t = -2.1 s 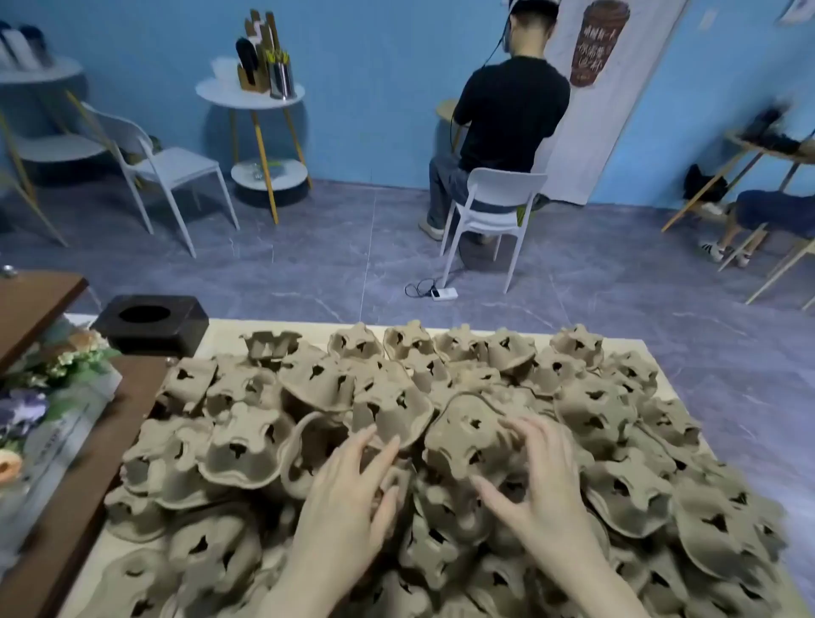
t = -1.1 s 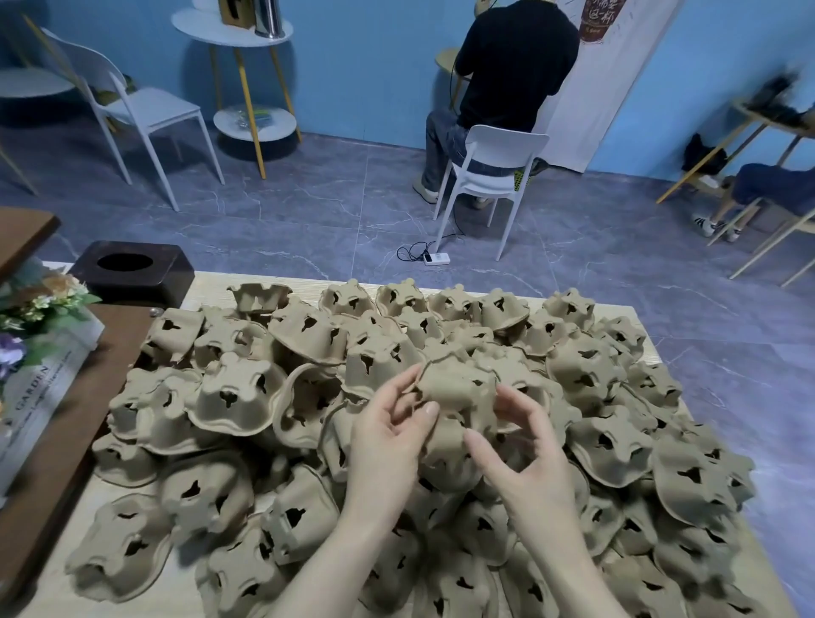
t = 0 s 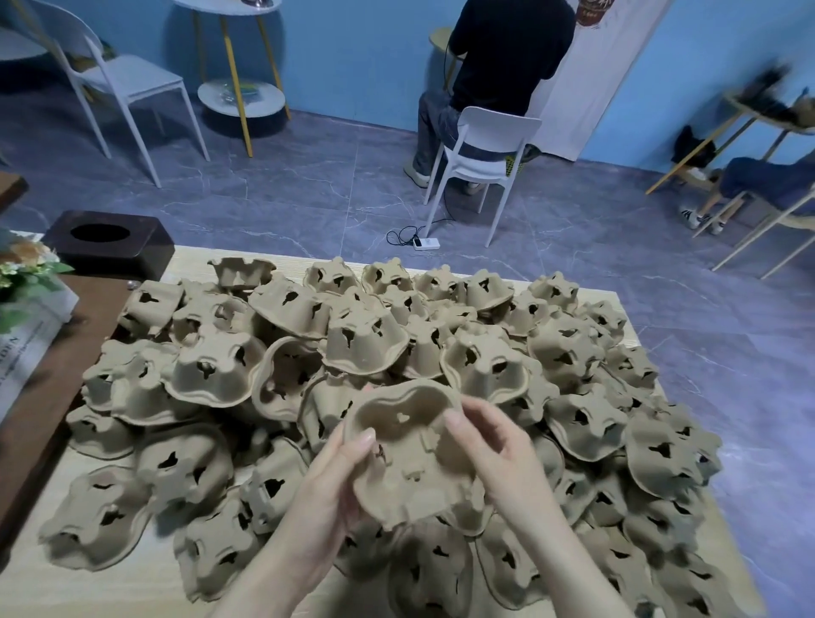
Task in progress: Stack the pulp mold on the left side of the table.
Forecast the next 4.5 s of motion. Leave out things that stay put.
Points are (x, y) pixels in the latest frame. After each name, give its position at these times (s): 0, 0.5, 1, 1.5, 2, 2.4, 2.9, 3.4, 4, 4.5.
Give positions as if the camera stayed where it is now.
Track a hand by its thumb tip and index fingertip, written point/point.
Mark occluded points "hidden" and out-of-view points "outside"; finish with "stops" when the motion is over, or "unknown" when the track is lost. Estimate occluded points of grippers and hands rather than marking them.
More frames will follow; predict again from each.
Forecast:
brown pulp cup holder: (407, 451) (380, 440) (390, 427) (407, 414) (402, 429) (394, 409) (378, 415) (374, 448) (368, 440) hidden
brown pulp cup holder: (485, 364) (476, 365) (479, 331) (430, 333) (475, 349) (471, 351) (425, 373) (435, 424) (413, 415) (423, 411)
left hand: (387, 433)/(395, 404) (349, 416)/(373, 402) (360, 397)/(385, 390) (382, 380)/(397, 363) (373, 407)/(390, 409) (359, 376)/(382, 372) (364, 372)/(387, 359) (379, 387)/(404, 376) (346, 370)/(384, 364) (363, 372)/(405, 385)
right hand: (442, 411)/(436, 404) (477, 352)/(497, 325) (486, 364)/(541, 293) (444, 406)/(451, 382) (461, 347)/(484, 300) (487, 362)/(480, 354) (413, 436)/(419, 413) (438, 371)/(438, 357) (464, 384)/(476, 411) (480, 403)/(479, 420)

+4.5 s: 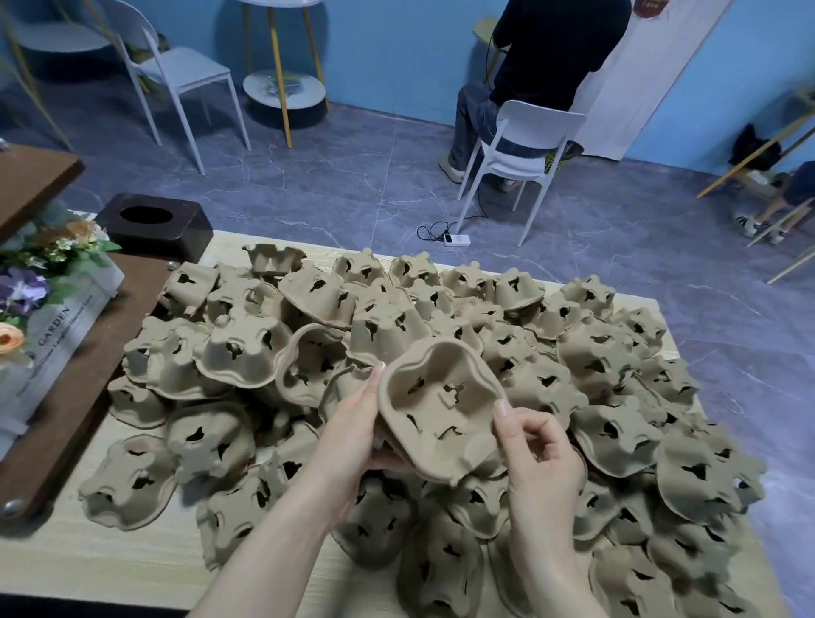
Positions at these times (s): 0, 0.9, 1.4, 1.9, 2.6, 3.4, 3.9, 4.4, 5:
brown pulp cup holder: (442, 408) (479, 441) (474, 450) (454, 441) (429, 465) hidden hidden hidden hidden
brown pulp cup holder: (545, 389) (550, 399) (557, 388) (557, 411) (497, 418) (427, 479) (361, 468) (267, 458) (241, 449)
left hand: (384, 364)/(425, 380) (437, 413)/(457, 399) (432, 412)/(457, 403) (416, 398)/(444, 394) (408, 390)/(440, 390) (364, 447)/(385, 428) (304, 439)/(336, 422) (245, 444)/(255, 401) (224, 431)/(248, 402)
right hand: (501, 405)/(500, 422) (550, 406)/(570, 372) (550, 421)/(585, 344) (551, 444)/(586, 380) (527, 473)/(541, 439) (478, 524)/(472, 485) (410, 463)/(404, 428) (353, 426)/(350, 404) (383, 326)/(392, 288)

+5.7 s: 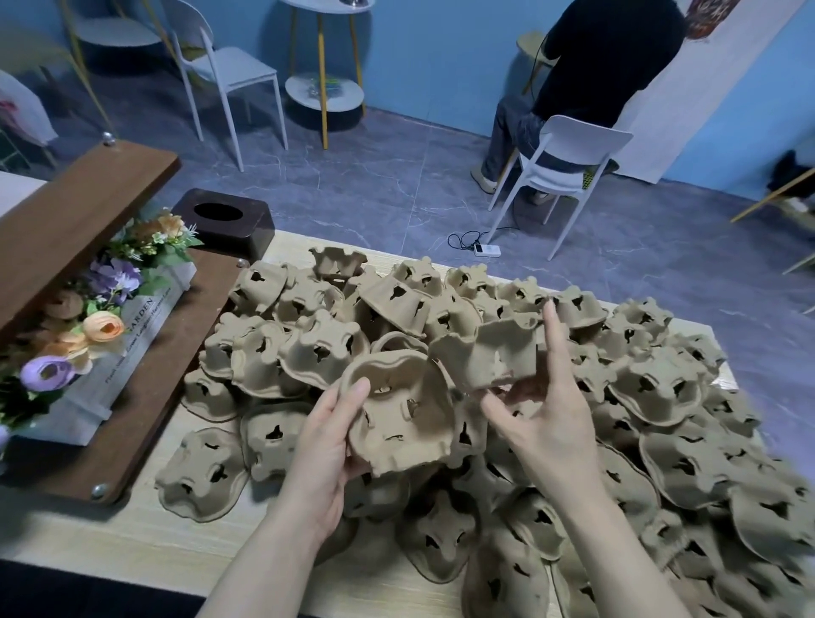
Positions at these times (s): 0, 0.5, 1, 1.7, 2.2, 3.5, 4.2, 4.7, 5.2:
brown pulp cup holder: (488, 353) (474, 361) (367, 418) (251, 478) (207, 468) (199, 459) (165, 445) hidden hidden
brown pulp cup holder: (323, 349) (323, 349) (323, 349) (323, 349) (323, 349) (233, 390) (207, 462) (214, 471) (200, 473)
left hand: (371, 382)/(384, 372) (377, 389)/(389, 378) (307, 393)/(330, 374) (167, 445)/(234, 434) (176, 468)/(178, 422) (172, 440)/(180, 390) (173, 451)/(179, 403) (157, 472)/(185, 417) (140, 477)/(169, 419)
right hand: (481, 397)/(544, 302) (489, 430)/(513, 405) (402, 481)/(412, 434) (306, 465)/(299, 443) (253, 442)/(252, 417) (234, 444)/(272, 338) (246, 481)/(237, 452) (256, 464)/(264, 421) (254, 466)/(253, 431)

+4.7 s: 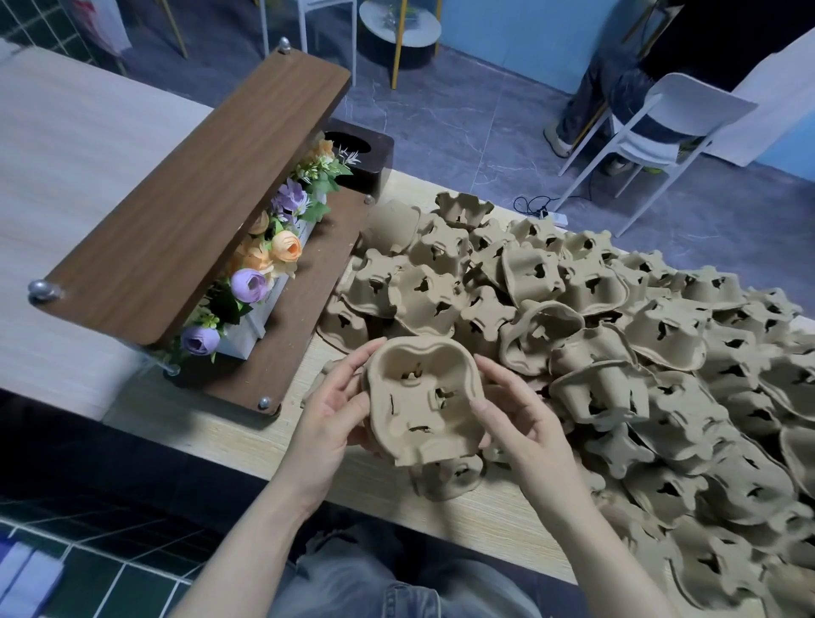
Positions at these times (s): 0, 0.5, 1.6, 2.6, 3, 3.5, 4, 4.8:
brown pulp cup holder: (424, 400) (406, 400) (361, 388) (399, 372) (360, 377) hidden hidden hidden
brown pulp cup holder: (427, 299) (427, 299) (428, 303) (476, 308) (427, 362) (388, 394) (357, 454) (292, 468)
left hand: (379, 394)/(388, 345) (377, 396)/(370, 346) (330, 394)/(325, 349) (369, 374)/(361, 331) (370, 380)/(365, 331) (348, 398)/(349, 350) (293, 432)/(307, 411) (257, 488)/(225, 451)
right hand: (469, 399)/(471, 359) (452, 400)/(450, 367) (428, 297)/(436, 244) (492, 361)/(510, 335) (455, 408)/(464, 364) (434, 403)/(437, 362) (395, 449)/(392, 415) (339, 407)/(328, 366)

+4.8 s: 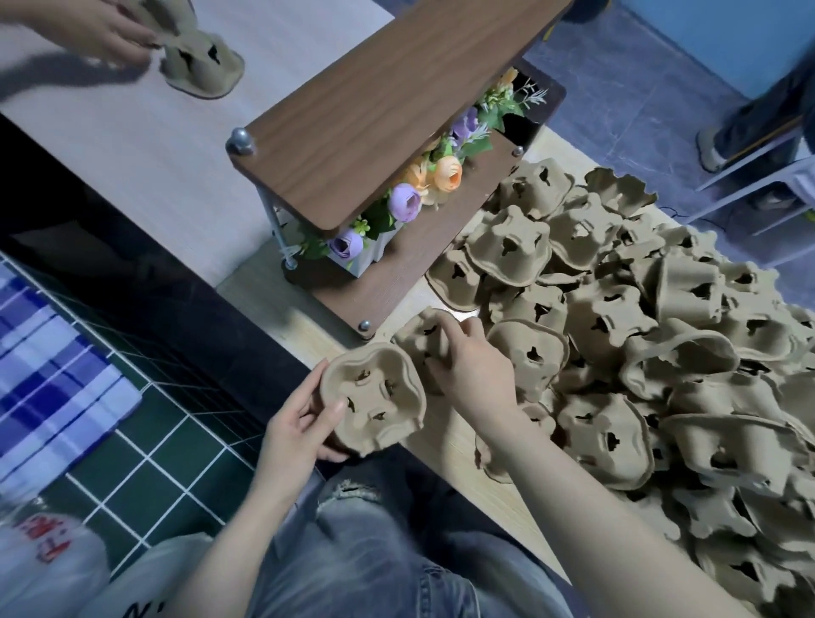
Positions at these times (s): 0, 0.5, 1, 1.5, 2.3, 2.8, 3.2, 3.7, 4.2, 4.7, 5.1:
brown pulp cup holder: (373, 396) (396, 383) (407, 373) (388, 345) hidden hidden hidden hidden hidden hidden hidden
brown pulp cup holder: (427, 342) (478, 321) (466, 351) (447, 362) (432, 359) (427, 361) (425, 359) (430, 359) (455, 340) (448, 315) hidden
brown pulp cup holder: (528, 354) (528, 354) (528, 354) (528, 354) (528, 354) (524, 351) (521, 352) (528, 368) (547, 336) (506, 331) (465, 328)
left hand: (343, 403)/(323, 358) (362, 382)/(354, 337) (389, 359)/(409, 337) (387, 353)/(398, 324) (402, 356)/(396, 307) (412, 359)/(384, 303) (399, 356)/(390, 306) (403, 357)/(394, 308) (430, 353)/(443, 316) (508, 389)/(495, 292) (434, 319)/(443, 308)
right hand: (434, 355)/(435, 312) (469, 354)/(557, 281) (449, 394)/(492, 303) (471, 411)/(476, 387) (476, 407)/(463, 348) (514, 361)/(550, 314) (503, 365)/(548, 330) (527, 368)/(543, 346) (566, 325)/(575, 303) (505, 329)/(521, 303) (513, 335)/(525, 314)

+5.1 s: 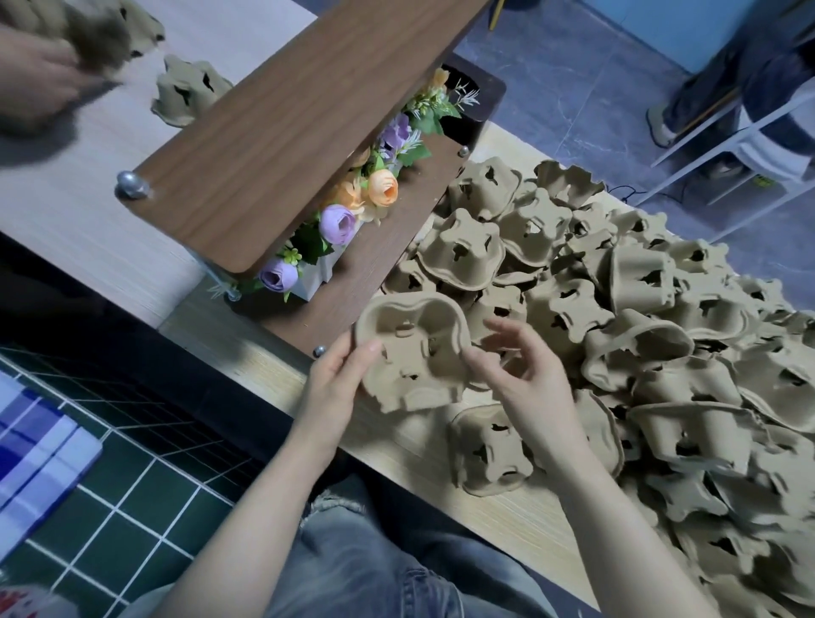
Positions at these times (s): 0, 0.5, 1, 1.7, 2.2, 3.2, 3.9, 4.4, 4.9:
brown pulp cup holder: (413, 350) (413, 357) (415, 356) (409, 356) (410, 359) (377, 350) hidden hidden hidden
brown pulp cup holder: (497, 312) (497, 312) (493, 315) (495, 304) (517, 298) (434, 371) (422, 365) (412, 367) (401, 360)
left hand: (382, 343)/(393, 329) (378, 357)/(370, 325) (385, 361)/(364, 319) (377, 367)/(359, 319) (377, 367)/(361, 318) (375, 369)/(387, 372) (376, 369)/(371, 332) (374, 380)/(364, 327) (358, 369)/(343, 321)
right hand: (467, 348)/(477, 325) (461, 358)/(457, 349) (495, 348)/(511, 314) (524, 345)/(532, 298) (569, 290)/(572, 280) (486, 329)/(494, 301) (465, 364)/(453, 338) (472, 358)/(472, 332) (468, 368)/(478, 315)

